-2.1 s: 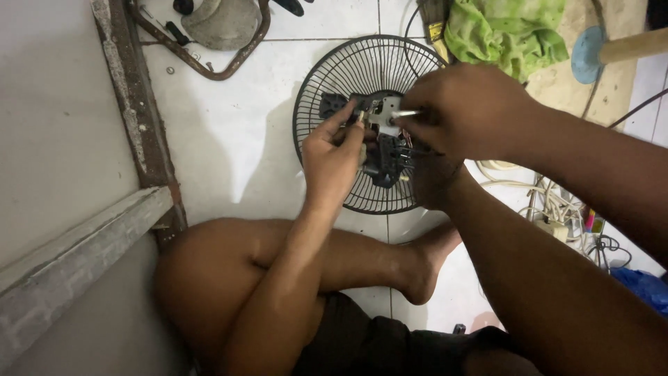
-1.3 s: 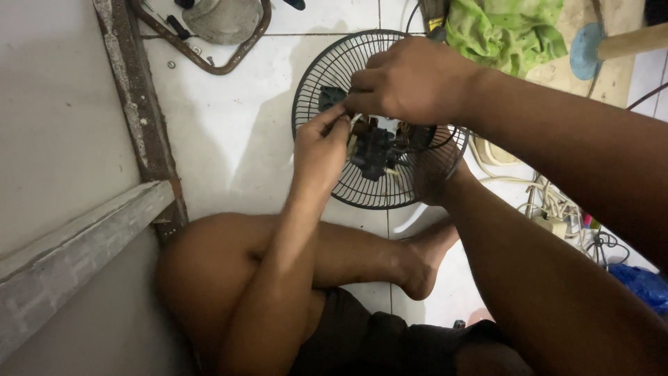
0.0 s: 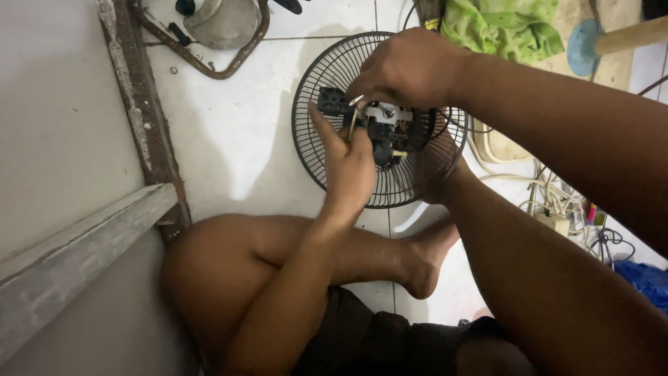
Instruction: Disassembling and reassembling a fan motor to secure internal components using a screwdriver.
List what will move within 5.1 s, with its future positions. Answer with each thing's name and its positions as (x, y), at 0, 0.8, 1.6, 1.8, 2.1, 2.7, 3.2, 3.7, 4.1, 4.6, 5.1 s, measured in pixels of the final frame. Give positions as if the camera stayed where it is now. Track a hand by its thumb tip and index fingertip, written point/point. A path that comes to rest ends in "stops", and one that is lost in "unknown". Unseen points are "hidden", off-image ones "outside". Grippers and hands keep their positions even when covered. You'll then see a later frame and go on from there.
black-handled screwdriver: (365, 98) (484, 62) (440, 96) (417, 106) (404, 109) (399, 105) (351, 121) (369, 85) (346, 99) (364, 83) (379, 72)
fan motor with round black wire guard: (379, 119) (373, 114) (373, 112) (372, 112) (374, 115) (372, 115) stops
black power cord: (468, 128) (481, 126) hidden hidden hidden hidden hidden (470, 139) stops
left hand: (359, 133)/(314, 108) (356, 136)/(308, 107) (353, 138)/(307, 104) (353, 138)/(308, 102) (351, 139)/(310, 102) (349, 138)/(309, 103) (347, 137)/(306, 102) (349, 137)/(307, 101) (348, 136)/(306, 97) (347, 136)/(304, 97) (342, 132)/(308, 97)
right hand: (367, 99)/(356, 95) (468, 86)/(462, 65) (433, 119)/(420, 105) (420, 121)/(427, 108) (420, 122)/(418, 109) (405, 130)/(404, 113) (377, 120)/(370, 110) (378, 107)/(392, 94) (366, 104)/(360, 93) (375, 72)/(369, 63) (381, 87)/(384, 69)

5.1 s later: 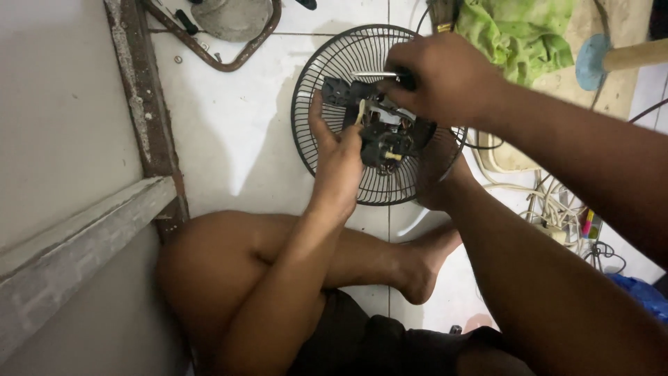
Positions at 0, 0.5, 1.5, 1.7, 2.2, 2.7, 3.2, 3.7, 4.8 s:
black-handled screwdriver: (392, 74) (440, 110) (537, 109) (438, 104) (410, 113) (406, 127) (400, 124) (400, 125) (455, 139)
small black oscillation motor with cream link arm: (380, 147) (379, 147) (419, 213) (418, 209) (404, 186) (397, 181) (393, 177) (397, 180) (403, 178)
black power cord: (486, 146) (487, 153) (488, 164) (477, 166) (452, 170) (483, 173) (515, 176) stops
left hand: (352, 132)/(319, 96) (352, 122)/(311, 95) (405, 230)/(412, 201) (402, 216)/(414, 194) (376, 172)/(380, 167) (372, 160)/(375, 146) (373, 153)/(377, 130) (385, 154)/(383, 127) (383, 147)/(387, 144)
right hand: (393, 89)/(398, 72) (417, 120)/(427, 128) (492, 132)/(481, 128) (413, 114)/(409, 121) (391, 131)/(386, 137) (385, 150)/(387, 153) (385, 146)/(385, 148) (383, 144)/(389, 145) (433, 138)/(455, 139)

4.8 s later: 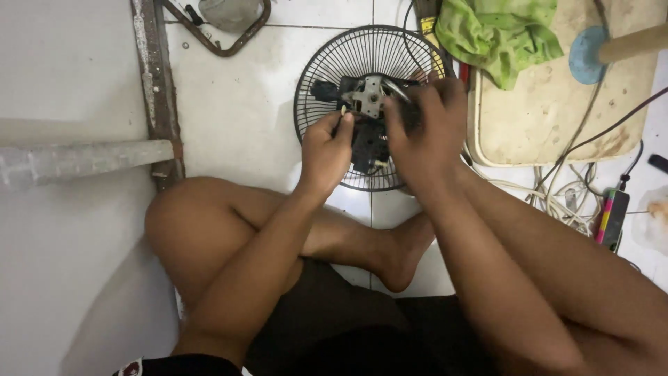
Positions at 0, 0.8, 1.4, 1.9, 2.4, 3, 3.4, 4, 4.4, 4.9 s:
black-handled screwdriver: (405, 101) (394, 216) (410, 151) (420, 119) (396, 77) (374, 66) (370, 67) (365, 68) stops
fan motor with round black wire guard: (374, 107) (374, 107) (374, 107) (374, 107) (374, 107) (392, 113) (399, 114) stops
small black oscillation motor with cream link arm: (368, 146) (380, 148) (397, 149) (400, 155) (405, 137) (393, 124) (396, 129) (395, 130) (403, 134) (397, 132)
left hand: (346, 113)/(356, 116) (353, 113)/(366, 120) (383, 126)/(385, 126) (398, 135)/(396, 130) (384, 120)/(381, 115) (360, 108)/(365, 95) (361, 111)/(369, 101) (358, 112)/(367, 100) (356, 110)/(365, 99) (366, 113)/(369, 100)
right hand: (385, 100)/(404, 101) (362, 204)/(401, 177) (383, 166)/(396, 130) (395, 131)/(405, 126) (388, 103)/(412, 99) (381, 99)/(404, 94) (386, 97)/(404, 99) (390, 90)/(399, 96) (395, 94)/(404, 90) (399, 94)/(406, 89)

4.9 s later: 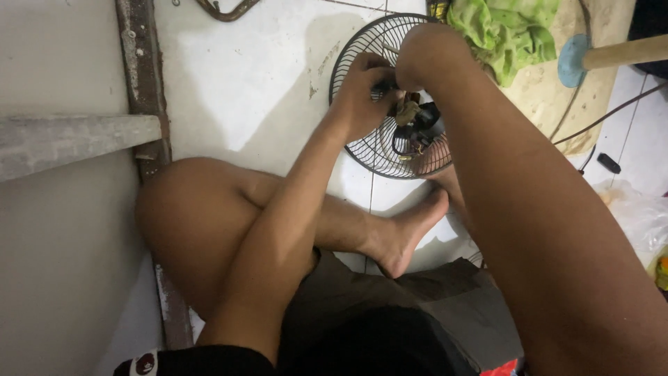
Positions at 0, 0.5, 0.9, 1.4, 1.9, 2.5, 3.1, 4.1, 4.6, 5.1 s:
black-handled screwdriver: (392, 51) (407, 52) (406, 49) (408, 49) (418, 37) (419, 32) (426, 31) (432, 24) (418, 37) (407, 44)
fan motor with round black wire guard: (408, 97) (406, 94) (409, 86) (409, 86) (409, 86) (409, 86) (416, 75) (413, 81) (408, 80) (383, 81)
small black oscillation motor with cream link arm: (420, 118) (419, 115) (423, 114) (429, 107) (428, 97) (429, 91) (433, 90) (417, 100) (412, 98) (408, 101)
left hand: (395, 96)/(398, 82) (392, 95)/(399, 75) (392, 101)/(388, 101) (407, 89)/(418, 112) (398, 93)/(412, 103) (398, 79)/(411, 88) (405, 74)/(385, 82) (404, 68)/(396, 59) (403, 66)/(395, 57) (380, 69)/(370, 77)
right hand: (424, 79)/(430, 73) (418, 75)/(434, 68) (413, 77)/(429, 66) (411, 77)/(428, 67) (419, 73)/(430, 60) (410, 65)/(411, 50) (417, 63)/(415, 52) (413, 56)/(417, 51) (410, 55)/(413, 46) (395, 58)/(390, 49)

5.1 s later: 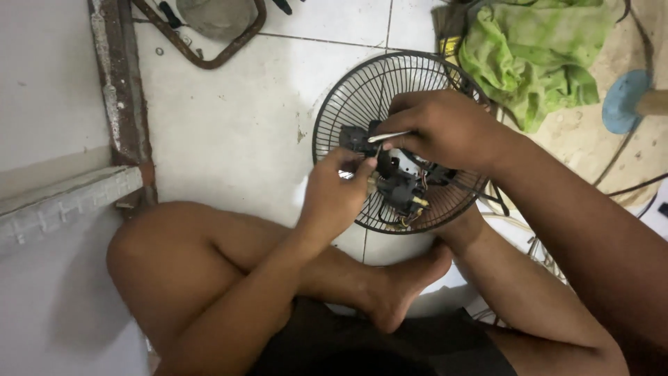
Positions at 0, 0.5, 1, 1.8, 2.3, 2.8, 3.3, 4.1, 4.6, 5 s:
black-handled screwdriver: (397, 135) (359, 151) (365, 154) (363, 150) (361, 153) (361, 131) (364, 122) (366, 97) (238, 87) (252, 139)
fan motor with round black wire guard: (402, 142) (402, 142) (402, 142) (402, 142) (402, 142) (402, 142) (386, 138) (398, 139) stops
small black oscillation motor with cream link arm: (399, 191) (375, 185) (374, 186) (373, 186) (374, 184) (376, 174) (373, 175) (373, 184) (370, 181) (369, 173)
gray metal fan blade: (217, 16) (217, 16) (217, 16) (217, 16) (217, 16) (217, 16) (217, 16) (217, 16) (217, 16) outside
left hand: (369, 156)/(361, 159) (341, 167)/(351, 179) (337, 166)/(342, 179) (335, 164)/(336, 173) (340, 160)/(340, 158) (345, 151)/(347, 153) (345, 146)/(337, 144) (350, 153)/(340, 154) (345, 143)/(340, 149) (347, 142)/(338, 142)
right hand: (384, 149)/(380, 138) (359, 141)/(340, 140) (365, 148)/(351, 143) (364, 153)/(354, 146) (368, 144)/(359, 141) (360, 134)/(357, 124) (360, 134)/(355, 127) (353, 118)/(368, 114) (240, 98)/(241, 87) outside

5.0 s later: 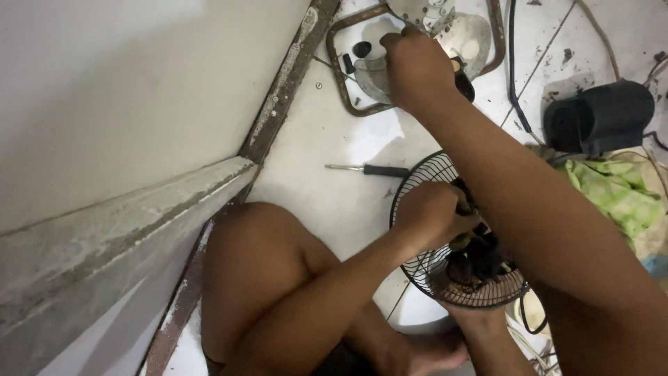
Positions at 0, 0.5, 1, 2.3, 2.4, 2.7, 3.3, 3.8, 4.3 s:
fan motor with round black wire guard: (467, 228) (460, 225) (462, 222) (477, 236) (476, 235) (477, 238) (477, 241) (502, 238) (470, 256)
small black oscillation motor with cream link arm: (478, 255) (472, 255) (479, 250) (488, 261) (489, 260) (491, 263) (486, 261) (476, 268) (465, 276)
gray metal fan blade: (423, 47) (424, 55) (423, 55) (429, 72) stops
small metal nut: (318, 86) (318, 86) (318, 86) (318, 86) (318, 86) (318, 86) (318, 86) (346, 84) (383, 83)
left hand: (472, 222)/(456, 217) (476, 218)/(450, 219) (471, 220)/(458, 216) (478, 224)/(466, 218) (479, 226)/(468, 221) (482, 228)/(468, 224) (484, 229)/(472, 219) (459, 210)/(452, 193) (466, 223)/(460, 211)
right hand: (399, 61)/(392, 51) (417, 44)/(426, 46) (391, 68)/(390, 57) (556, 236)/(560, 223) (555, 243)/(558, 233) (563, 245)/(533, 253) (442, 148)/(432, 122) (333, 98)/(332, 96) (395, 92)/(375, 88)

